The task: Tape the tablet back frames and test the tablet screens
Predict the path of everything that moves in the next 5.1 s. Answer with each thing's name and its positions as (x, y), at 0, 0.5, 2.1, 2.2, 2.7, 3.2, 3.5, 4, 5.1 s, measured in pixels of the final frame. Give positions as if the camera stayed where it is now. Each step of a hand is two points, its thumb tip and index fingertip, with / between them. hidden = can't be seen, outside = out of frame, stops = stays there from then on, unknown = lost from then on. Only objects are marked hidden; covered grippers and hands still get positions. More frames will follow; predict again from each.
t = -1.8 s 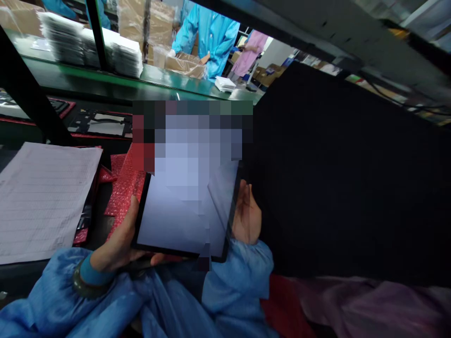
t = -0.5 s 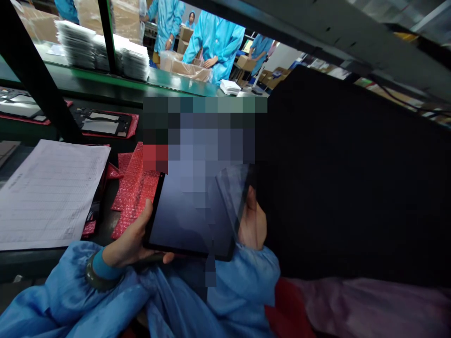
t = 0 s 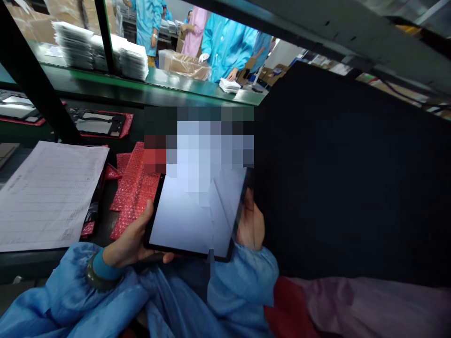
tablet screen panel: (199, 188) (198, 187) (201, 198) (201, 198) (204, 205) (200, 195) (198, 190) (201, 185) (205, 193)
clear protective film: (236, 205) (231, 200) (236, 213) (237, 214) (223, 220) (196, 278) (210, 280) (201, 263) (198, 264)
left hand: (154, 199)/(186, 231) (156, 202)/(179, 221) unknown
right hand: (248, 192)/(247, 189) (246, 194)/(245, 188) (276, 204)/(258, 202) (279, 205)/(259, 201) (233, 209)/(218, 199) (193, 302)/(189, 297) outside/(213, 310) (260, 230)/(240, 214) (260, 237)/(239, 224)

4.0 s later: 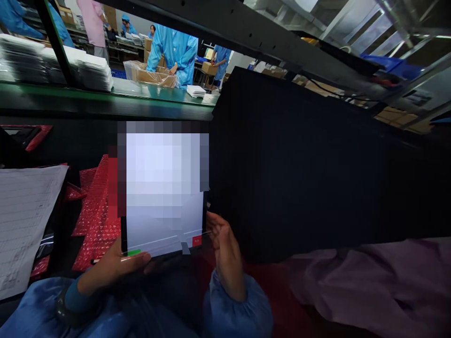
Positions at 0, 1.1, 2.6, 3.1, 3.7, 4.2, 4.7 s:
tablet screen panel: (165, 191) (170, 198) (173, 210) (176, 201) (169, 204) (161, 195) (158, 191)
clear protective film: (169, 272) (166, 275) (168, 282) (168, 279) (168, 276) (168, 263) (168, 260)
left hand: (153, 253)/(149, 262) (148, 262)/(147, 268) (145, 258)/(164, 248) (150, 260)/(151, 270) (148, 248)/(156, 249) (147, 233)/(155, 234) (147, 233)/(155, 225)
right hand: (222, 225)/(207, 212) (222, 231)/(206, 222) unknown

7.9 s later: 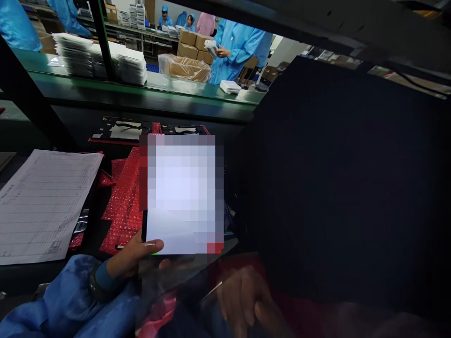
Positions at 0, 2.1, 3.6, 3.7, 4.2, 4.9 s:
tablet screen panel: (185, 197) (185, 196) (180, 193) (180, 193) (176, 191) (138, 186)
clear protective film: (183, 277) (211, 192) (206, 203) (202, 205) (178, 197) hidden
left hand: (164, 243)/(170, 242) (133, 227)/(173, 258) (131, 217)/(177, 233) (132, 217)/(177, 232) (136, 218)/(169, 237) (104, 217)/(137, 225)
right hand: (252, 303)/(247, 318) (262, 209)/(256, 214) (239, 215)/(233, 217) (226, 222)/(220, 222) (153, 281)/(154, 251) (194, 213)/(194, 203)

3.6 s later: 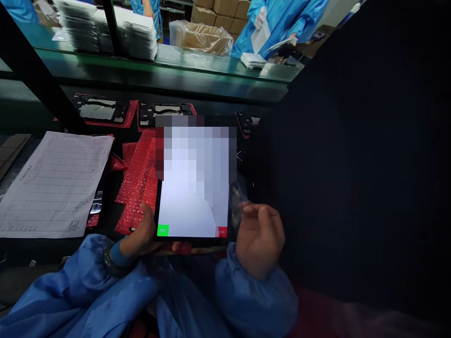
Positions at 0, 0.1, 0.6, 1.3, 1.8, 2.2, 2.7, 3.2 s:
tablet screen panel: (196, 180) (196, 180) (191, 178) (151, 171) (156, 179) (186, 193) (183, 185) (168, 190)
clear protective film: (224, 192) (220, 194) (194, 185) hidden hidden hidden hidden hidden
left hand: (145, 203)/(191, 221) (145, 203)/(191, 220) (150, 204)/(182, 224) (117, 203)/(150, 211) (123, 200)/(150, 208) (159, 219)/(182, 224) (137, 197)/(148, 188) (154, 196)/(157, 181)
right hand: (264, 207)/(256, 209) (249, 214)/(242, 214) (168, 267)/(169, 238) (207, 201)/(207, 191) (224, 205)/(221, 192) unknown

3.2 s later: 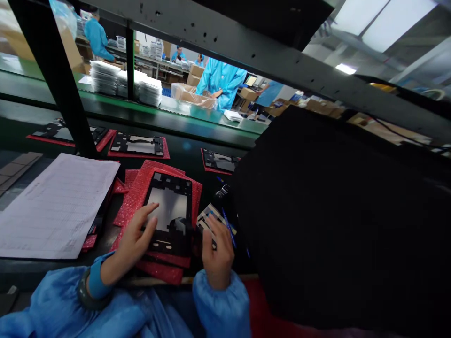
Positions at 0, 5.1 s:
left hand: (156, 218)/(158, 205) (179, 253)/(184, 248)
right hand: (205, 233)/(205, 218) (192, 260)/(189, 254)

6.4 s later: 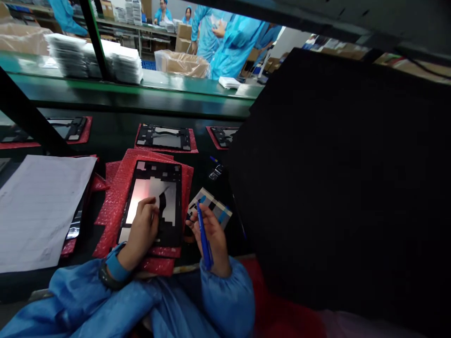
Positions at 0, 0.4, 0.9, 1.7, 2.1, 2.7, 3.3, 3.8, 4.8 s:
blue pen: (204, 236) (200, 249) (188, 247) (213, 197) stops
left hand: (155, 211)/(159, 209) (159, 214)/(166, 203) (156, 216)/(166, 202) (154, 217)/(165, 203) (153, 216)/(165, 202) (136, 180)/(138, 173) (139, 170)/(136, 171) (137, 165)/(136, 165) (148, 161)/(143, 150)
right hand: (198, 221)/(200, 207) (180, 224)/(173, 235) (172, 223)/(169, 237) (225, 185)/(224, 167) (218, 178)/(222, 162) (161, 242)/(163, 223) (162, 243)/(163, 225) (162, 245)/(163, 226) (163, 252)/(170, 226)

